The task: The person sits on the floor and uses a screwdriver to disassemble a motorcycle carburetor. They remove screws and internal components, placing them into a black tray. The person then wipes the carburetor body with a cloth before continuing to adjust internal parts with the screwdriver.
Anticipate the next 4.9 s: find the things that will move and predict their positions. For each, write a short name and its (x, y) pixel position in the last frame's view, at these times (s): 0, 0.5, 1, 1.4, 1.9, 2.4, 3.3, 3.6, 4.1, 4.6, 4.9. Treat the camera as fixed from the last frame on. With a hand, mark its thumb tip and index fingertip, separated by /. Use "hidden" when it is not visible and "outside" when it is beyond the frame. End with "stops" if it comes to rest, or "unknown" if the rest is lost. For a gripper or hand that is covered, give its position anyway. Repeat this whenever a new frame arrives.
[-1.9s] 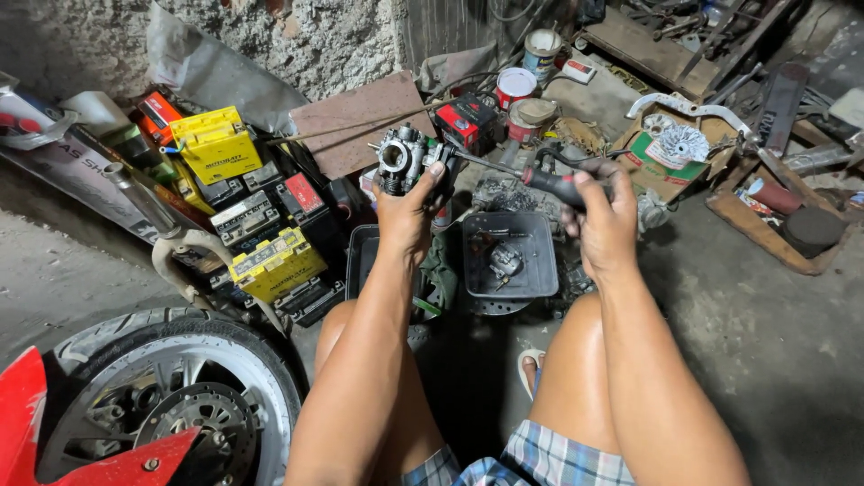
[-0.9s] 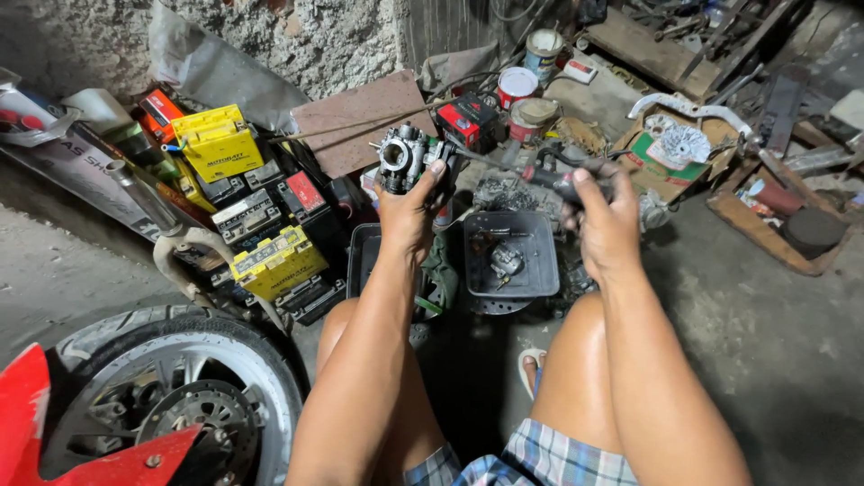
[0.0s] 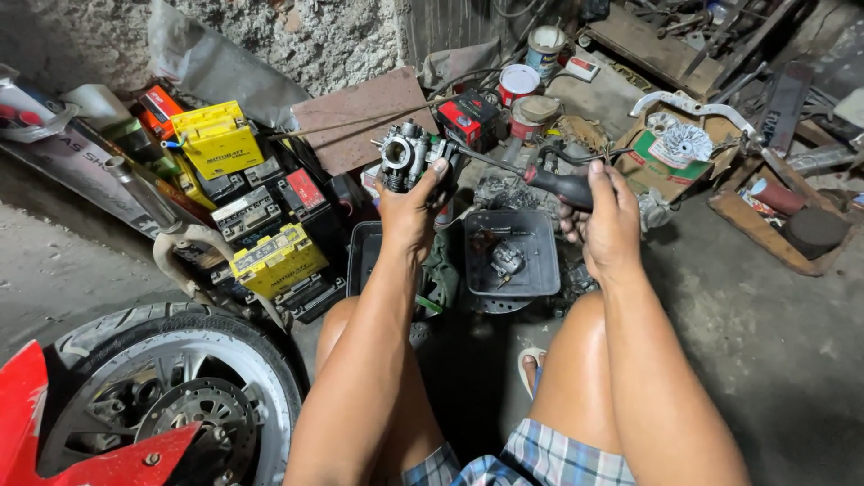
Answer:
right hand: (597, 162)/(584, 172) (589, 167)/(587, 162) (586, 167)/(581, 167) (597, 161)/(575, 172) (587, 166)/(579, 169) (573, 173)/(579, 163) (573, 170)/(577, 167) (553, 186)/(579, 156) (565, 178)/(592, 151) (559, 183)/(600, 151) (586, 171)/(582, 168)

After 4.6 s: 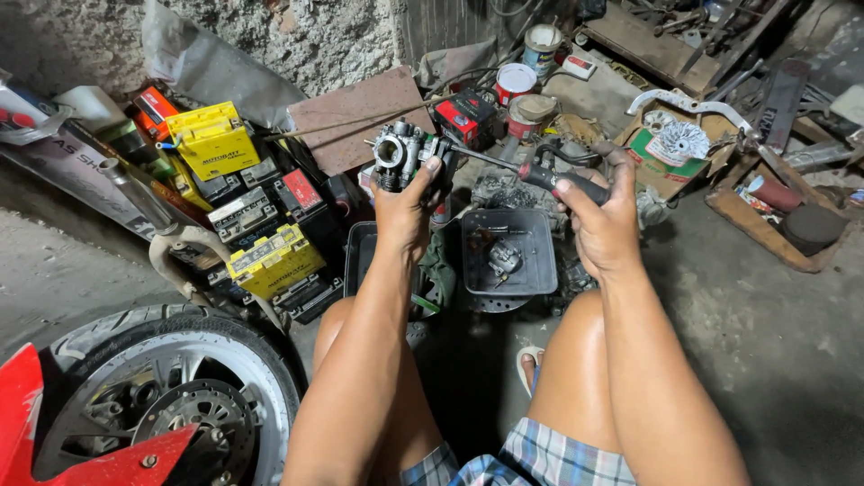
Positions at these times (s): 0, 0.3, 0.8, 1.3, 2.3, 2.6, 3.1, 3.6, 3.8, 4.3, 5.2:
silver metal carburetor body: (404, 153) (407, 154) (406, 153) (406, 152) (403, 152) (404, 152) (401, 152) (403, 152) (403, 152) (405, 152) (441, 164)
red and black screwdriver: (535, 175) (535, 180) (534, 182) (534, 180) (532, 181) (534, 173) (529, 181) (521, 195) (522, 196) (551, 162) (523, 168)
black round carburetor cap: (447, 161) (450, 162) (449, 161) (449, 160) (447, 160) (447, 161) (446, 159) (448, 162) (447, 162) (450, 162) (476, 185)
left hand: (438, 156)/(393, 158) (439, 158)/(394, 158) (439, 158)/(397, 159) (439, 157)/(394, 159) (438, 157)/(393, 158) (438, 156)/(394, 158) (438, 154)/(393, 157) (440, 157)/(408, 153) (441, 153)/(412, 153) (441, 152)/(409, 155) (471, 173)/(420, 167)
right hand: (558, 182)/(598, 149) (584, 169)/(580, 166) (607, 163)/(571, 168) (601, 161)/(577, 163) (599, 164)/(573, 166) (556, 186)/(587, 149) (549, 189)/(559, 170) (533, 209)/(531, 194) (533, 208)/(534, 193) (558, 185)/(555, 165) (487, 170)/(494, 161)

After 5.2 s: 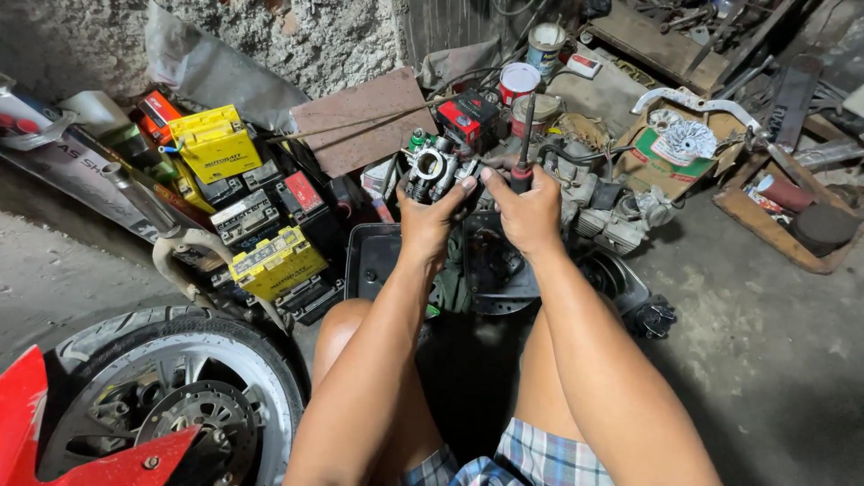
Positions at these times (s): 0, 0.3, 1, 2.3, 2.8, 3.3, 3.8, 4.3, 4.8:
silver metal carburetor body: (440, 169) (440, 171) (441, 167) (429, 166) (420, 172) (413, 168) (392, 169) stops
red and black screwdriver: (521, 171) (520, 172) (522, 167) (519, 182) (514, 180) (525, 175) (556, 175) (538, 190) (529, 192)
black round carburetor cap: (475, 189) (477, 189) (478, 184) (473, 180) (482, 181) (494, 185) (542, 190) hidden hidden
carburetor slide with black rubber diaphragm: hidden hidden hidden hidden hidden (445, 183) (428, 175) stops
left hand: (469, 177)/(419, 172) (473, 177)/(424, 175) (471, 175)/(416, 174) (460, 167)/(416, 174) (455, 168)/(422, 177) (447, 166)/(414, 176) (421, 159)/(401, 169) (423, 160)/(407, 165) (426, 163)/(409, 164)
right hand: (486, 173)/(493, 164) (486, 171)/(491, 167) (493, 165)/(497, 170) (505, 160)/(498, 174) (477, 173)/(488, 170) (488, 185)/(501, 176) (530, 196)/(547, 188) (513, 210)/(545, 206) (503, 217)/(547, 213)

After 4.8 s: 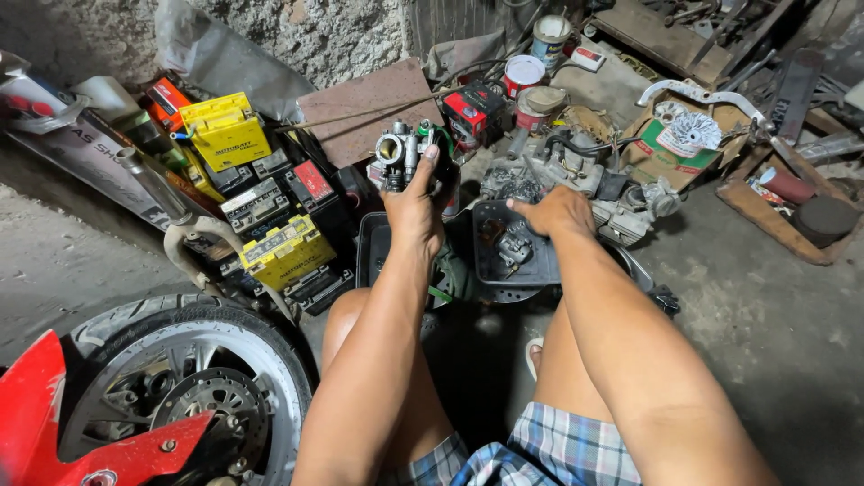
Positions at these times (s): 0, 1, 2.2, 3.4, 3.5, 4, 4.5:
silver metal carburetor body: (405, 153) (428, 153) (432, 155) (439, 147) (438, 151) (455, 159) (477, 160)
carburetor slide with black rubber diaphragm: (441, 157) (453, 152) (521, 198) hidden hidden hidden hidden
left hand: (437, 147)/(419, 149) (390, 139)/(441, 137) (416, 139)/(415, 154) (398, 154)/(435, 142) (388, 151)/(446, 144) (421, 153)/(455, 141) (471, 165)/(438, 136)
right hand: (511, 205)/(554, 201) (515, 200)/(543, 192) (545, 194)/(548, 201) (534, 200)/(546, 194) (535, 196)/(544, 187) (521, 183)/(528, 170) (478, 196)/(509, 183)

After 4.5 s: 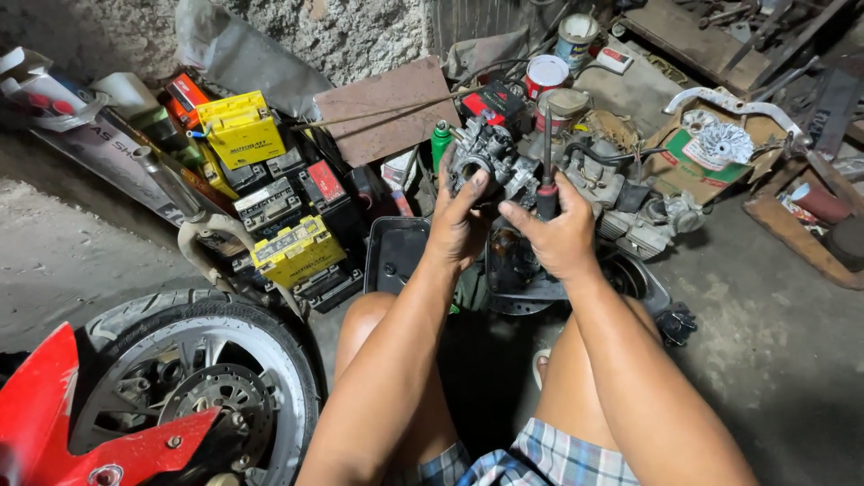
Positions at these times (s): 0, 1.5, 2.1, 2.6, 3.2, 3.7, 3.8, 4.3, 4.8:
silver metal carburetor body: (491, 165) (517, 172) (513, 201) (466, 174) (436, 160) (422, 155) (414, 152) stops
red and black screwdriver: (547, 192) (572, 203) (576, 200) (557, 188) (517, 194) (499, 201) (493, 198) (484, 195) (495, 197)
left hand: (485, 170)/(453, 138) (464, 165)/(466, 139) (493, 167)/(503, 185) (412, 140)/(478, 154) (418, 156)/(430, 171) (411, 151)/(422, 170) (407, 151)/(415, 167) (392, 140)/(390, 159) (402, 138)/(399, 159)
right hand: (492, 201)/(523, 189) (573, 171)/(554, 193) (587, 164)/(572, 172) (584, 156)/(590, 158) (489, 208)/(506, 192) (579, 169)/(567, 174) (572, 174)/(569, 163) (580, 178)/(572, 176) (541, 180)/(536, 184)

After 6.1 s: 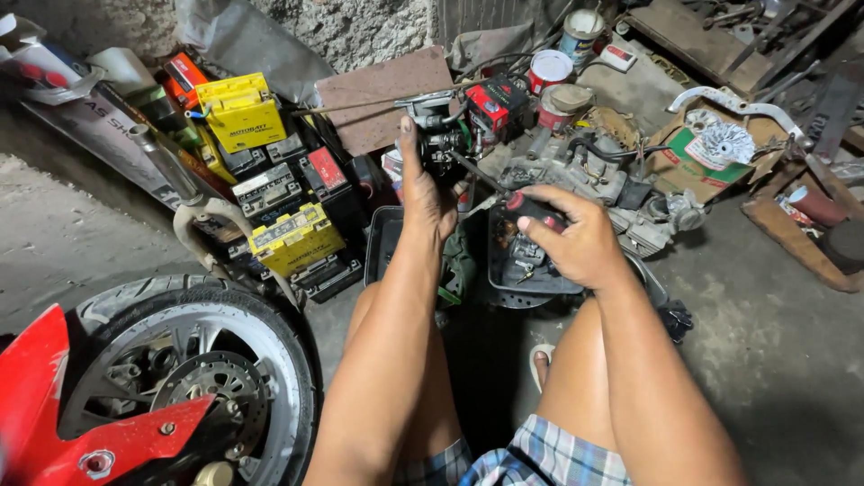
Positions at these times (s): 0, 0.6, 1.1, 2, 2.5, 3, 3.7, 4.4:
silver metal carburetor body: (436, 135) (431, 140) (439, 143) (450, 148) (439, 146) stops
red and black screwdriver: (521, 204) (517, 206) (520, 207) (540, 195) (533, 186) (532, 187) (526, 192) (534, 185)
left hand: (403, 114)/(436, 122) (394, 110)/(425, 121) (420, 117)/(425, 133) (440, 112)/(425, 157) (420, 122)/(434, 155) (423, 119)/(429, 160) (418, 135)/(417, 164) (417, 123)/(431, 146)
right hand: (522, 227)/(525, 195) (525, 220)/(523, 202) (528, 223)/(526, 203) (587, 176)/(588, 175) (562, 184)/(588, 163) (574, 178)/(594, 164) (562, 187)/(566, 184) (568, 181)/(582, 171)

